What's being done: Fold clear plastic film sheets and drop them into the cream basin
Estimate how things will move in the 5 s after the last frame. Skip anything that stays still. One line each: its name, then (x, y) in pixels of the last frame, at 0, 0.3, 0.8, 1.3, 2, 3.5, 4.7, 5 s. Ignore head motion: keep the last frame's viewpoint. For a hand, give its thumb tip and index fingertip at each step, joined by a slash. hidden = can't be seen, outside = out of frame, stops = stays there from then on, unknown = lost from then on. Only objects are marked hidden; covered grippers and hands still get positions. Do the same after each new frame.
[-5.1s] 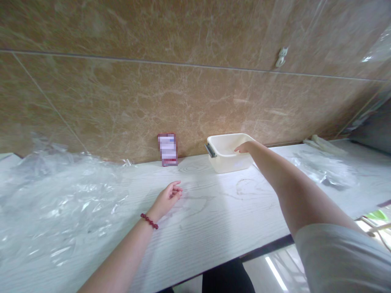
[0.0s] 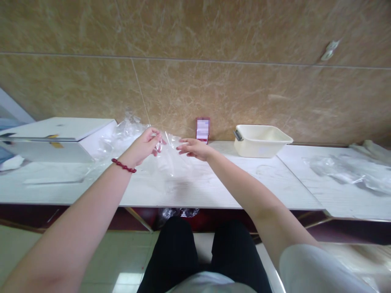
clear plastic film sheet: (167, 156) (177, 163) (196, 140) (204, 139) (206, 170) (202, 166) (196, 169) (196, 169)
left hand: (163, 137)/(162, 136) (172, 142)/(169, 127) (192, 122)/(190, 121) (193, 129)/(192, 127) (198, 187)/(199, 188) (198, 164)/(198, 158) (184, 162)/(177, 160) (183, 162)/(180, 165)
right hand: (179, 148)/(178, 142) (191, 141)/(193, 139) (208, 121)/(209, 121) (217, 129)/(216, 129) (219, 188)/(214, 186) (202, 160)/(202, 154) (199, 171)/(192, 169) (198, 174)/(191, 171)

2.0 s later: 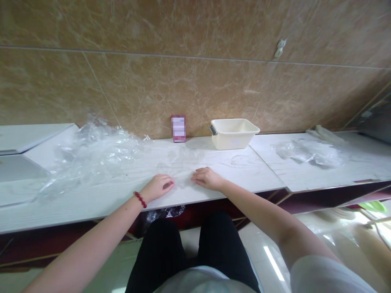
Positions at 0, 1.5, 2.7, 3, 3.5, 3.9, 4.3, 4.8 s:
clear plastic film sheet: (182, 167) (180, 164) (174, 167) stops
left hand: (174, 185)/(176, 186) (176, 162)/(176, 156) (162, 162)/(154, 161) (160, 162)/(158, 165) (167, 157)/(163, 153) (171, 156)/(166, 151) (177, 160)/(173, 153) (169, 165)/(170, 162)
right hand: (195, 183)/(191, 181) (179, 158)/(180, 151) (176, 169)/(169, 169) (175, 172)/(168, 171) (174, 174)/(168, 171) (174, 164)/(173, 159) (177, 163)/(173, 152) (181, 165)/(178, 167)

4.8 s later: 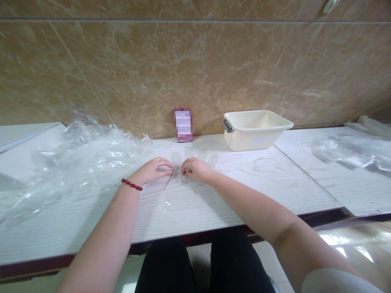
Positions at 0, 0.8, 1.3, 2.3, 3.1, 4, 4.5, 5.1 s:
clear plastic film sheet: (180, 176) (182, 175) (182, 176) (186, 176) (190, 169) (191, 166) (195, 168) (199, 169)
right hand: (188, 172)/(183, 175) (194, 168)/(189, 174) (189, 174)/(177, 175) (205, 175)/(201, 165) (215, 159)/(219, 152) (198, 159)/(194, 150) (197, 167)/(194, 146) (206, 156)/(205, 157)

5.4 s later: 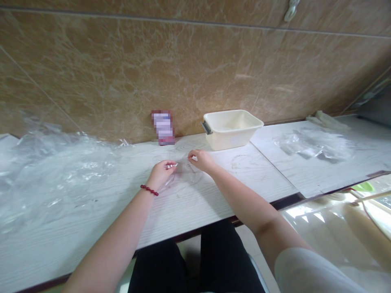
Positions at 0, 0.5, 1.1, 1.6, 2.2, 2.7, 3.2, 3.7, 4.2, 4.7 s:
clear plastic film sheet: (182, 173) (183, 171) (182, 171) (183, 171) (183, 169) (183, 169) (182, 169) (177, 173) (177, 178) (174, 187)
left hand: (176, 167)/(176, 164) (179, 168)/(180, 165) (178, 166)/(180, 163) (177, 165)/(180, 162) (189, 176)/(186, 165) (187, 175)/(183, 163) (179, 177)/(177, 169) (165, 210)/(168, 201) (165, 209)/(167, 208) (161, 217)/(161, 205)
right hand: (190, 160)/(189, 158) (191, 161)/(186, 157) (189, 171)/(186, 163) (190, 169)/(188, 164) (191, 171)/(187, 162) (196, 154)/(194, 148) (195, 157)/(196, 157) (187, 163)/(186, 162) (194, 206)/(191, 201) (196, 205)/(191, 205)

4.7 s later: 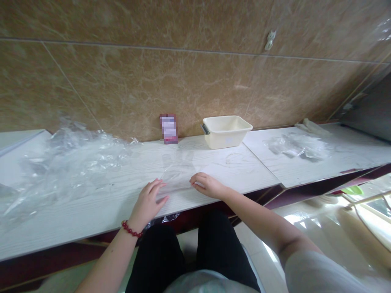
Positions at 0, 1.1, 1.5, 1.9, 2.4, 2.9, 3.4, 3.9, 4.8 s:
clear plastic film sheet: (178, 173) (173, 180) (171, 177) (170, 173) stops
left hand: (166, 196)/(166, 187) (158, 186)/(160, 184) (161, 176)/(160, 179) (161, 174)/(155, 169) (160, 173)/(158, 167) (157, 174)/(153, 166) (155, 170)/(151, 163) (167, 171)/(164, 165) (171, 175)/(168, 167)
right hand: (194, 186)/(191, 186) (186, 177)/(183, 178) (184, 169)/(186, 169) (184, 170)/(185, 165) (184, 166)/(184, 160) (183, 166)/(184, 158) (183, 166)/(184, 158) (183, 166)/(184, 158) (172, 172)/(172, 165)

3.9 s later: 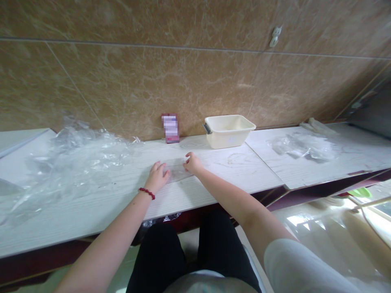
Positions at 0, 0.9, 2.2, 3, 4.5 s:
clear plastic film sheet: (173, 169) (173, 172) (176, 172) (179, 172) (171, 158)
left hand: (168, 170)/(166, 164) (172, 174)/(170, 166) (174, 171)/(176, 164) (173, 174)/(166, 164) (166, 155)/(170, 152)
right hand: (185, 165)/(186, 157) (173, 172)/(174, 165) (176, 173)/(183, 161) (193, 182)/(192, 182) (182, 156)/(179, 154)

